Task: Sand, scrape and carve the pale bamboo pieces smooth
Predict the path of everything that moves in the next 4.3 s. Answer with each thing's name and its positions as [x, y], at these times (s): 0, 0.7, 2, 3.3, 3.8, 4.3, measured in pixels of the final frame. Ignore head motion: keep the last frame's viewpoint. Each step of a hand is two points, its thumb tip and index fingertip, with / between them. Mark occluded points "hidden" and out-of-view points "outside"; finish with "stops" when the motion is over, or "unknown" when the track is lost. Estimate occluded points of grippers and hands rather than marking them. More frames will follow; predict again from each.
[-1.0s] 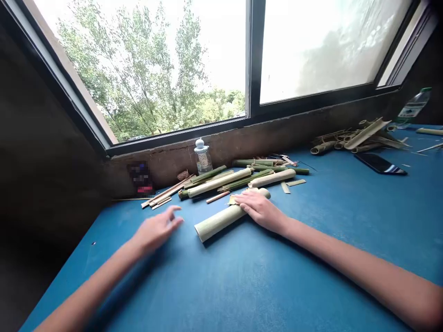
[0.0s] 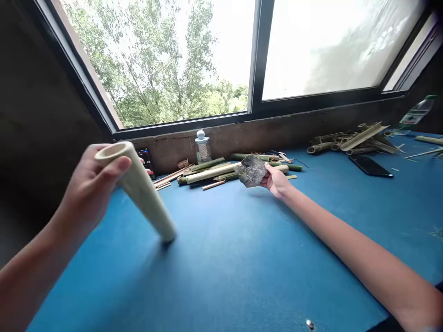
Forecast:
pale bamboo tube: [144, 196] [126, 201] [162, 211] [238, 140] [185, 161] [213, 146]
worn piece of sandpaper: [252, 172] [159, 138] [205, 178] [257, 164] [241, 174] [271, 136]
left hand: [141, 168]/[138, 159] [197, 180]/[182, 155] [215, 182]/[198, 164] [192, 163]/[181, 136] [126, 146]/[143, 158] [155, 143]/[164, 157]
right hand: [263, 161]/[251, 169] [201, 130]/[159, 124] [189, 161]/[193, 169] [242, 142]/[241, 149] [228, 150]/[232, 163] [263, 122]/[264, 133]

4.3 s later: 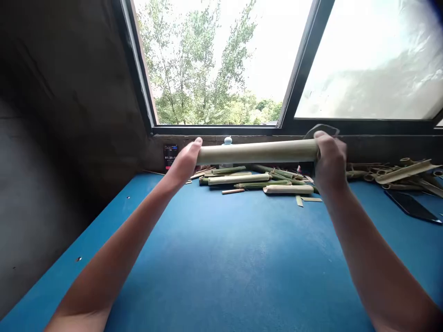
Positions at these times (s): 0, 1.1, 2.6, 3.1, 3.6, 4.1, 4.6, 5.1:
pale bamboo tube: [255, 152] [227, 153] [237, 178] [204, 162] [224, 165] [210, 238] [225, 235] [225, 231]
worn piece of sandpaper: [317, 152] [279, 174] [268, 188] [254, 177] [241, 195] [244, 203] [262, 198] [222, 231]
left hand: [203, 141]/[205, 155] [179, 130]/[180, 134] [247, 202]/[246, 174] [168, 129]/[165, 152] [238, 165]/[229, 166] [232, 229]/[223, 221] [205, 273]/[216, 247] [209, 275]/[214, 286]
right hand: [311, 138]/[308, 149] [265, 155]/[263, 168] [251, 169]/[247, 171] [255, 162]/[257, 176] [234, 177]/[233, 176] [237, 196]/[235, 196] [265, 199]/[256, 197] [240, 231]/[222, 221]

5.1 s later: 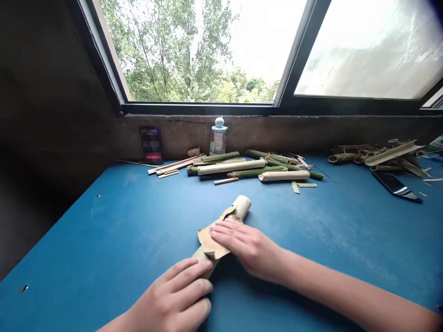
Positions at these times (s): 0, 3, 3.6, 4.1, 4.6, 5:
pale bamboo tube: [220, 236] [209, 259] [211, 247] [214, 246] [215, 245] [217, 241]
worn piece of sandpaper: [216, 235] [230, 204] [223, 211] [219, 226] [230, 210] [247, 196]
left hand: [202, 303]/[211, 311] outside [201, 322]/[209, 319] [203, 313]/[209, 313] [201, 311]/[212, 301] [190, 285]/[201, 268]
right hand: [237, 232]/[216, 223] [218, 231]/[209, 237] [217, 227]/[208, 229] [215, 240]/[205, 227] [222, 229]/[209, 227] [241, 204]/[230, 202]

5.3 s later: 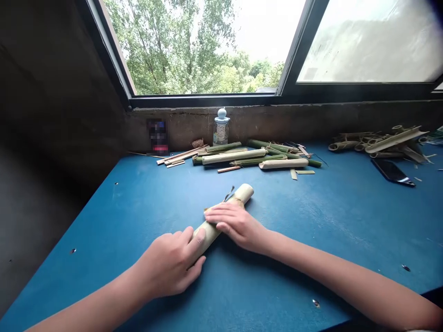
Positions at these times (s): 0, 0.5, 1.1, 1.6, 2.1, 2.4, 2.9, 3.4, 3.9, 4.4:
pale bamboo tube: [217, 224] [212, 224] [197, 200] [218, 223] [227, 220] [225, 226] [232, 222] [216, 205] [215, 209] [215, 210]
worn piece of sandpaper: [225, 206] [226, 200] [236, 178] [234, 187] [221, 222] [239, 187] [225, 221] [246, 189] stops
left hand: [198, 257]/[202, 240] [191, 251]/[179, 250] [178, 205]/[163, 218] [213, 270]/[219, 242] [205, 263]/[219, 255] [200, 255]/[213, 247] [199, 258]/[202, 255] [173, 217]/[187, 209] [180, 213]/[186, 214] [183, 218]/[180, 223]
right hand: [220, 221]/[208, 217] [224, 213]/[212, 208] [228, 197]/[218, 191] [225, 211]/[214, 205] [224, 240]/[211, 238] [232, 204]/[225, 208] [224, 252]/[212, 240] [234, 201]/[225, 194] [234, 197]/[229, 191] [235, 191]/[230, 192]

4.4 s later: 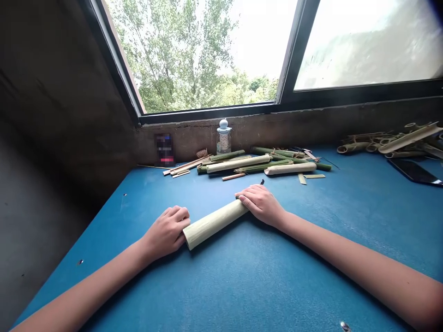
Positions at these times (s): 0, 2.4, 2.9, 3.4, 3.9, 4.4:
pale bamboo tube: [220, 219] hidden [230, 192] [183, 181] [193, 171] [191, 176]
worn piece of sandpaper: [251, 193] [249, 188] [281, 136] [251, 155] [269, 142] [262, 156]
right hand: [240, 198]/[235, 200] [255, 188]/[243, 185] [291, 140]/[276, 147] [238, 156]/[233, 148] [273, 131]/[269, 134] [255, 157]/[251, 154]

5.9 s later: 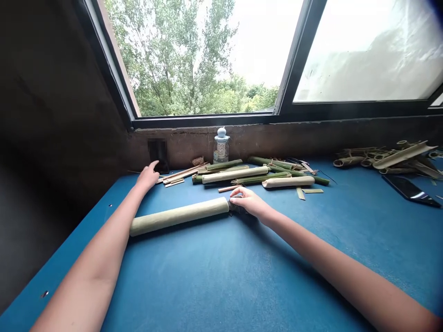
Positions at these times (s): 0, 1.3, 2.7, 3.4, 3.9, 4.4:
pale bamboo tube: [180, 216] [196, 188] [206, 204] [219, 191] [226, 196] [221, 195]
worn piece of sandpaper: [237, 203] [261, 190] [270, 180] [259, 181] [270, 172] [270, 175]
left hand: [157, 174]/[157, 162] [209, 188]/[214, 178] [228, 202]/[220, 186] [224, 200]/[226, 176] [232, 211]/[223, 202] [226, 205]/[222, 181]
right hand: [230, 200]/[232, 198] [248, 171]/[255, 175] [260, 169]/[262, 168] [257, 159]/[267, 171] [273, 160]/[281, 163] [265, 158]/[277, 163]

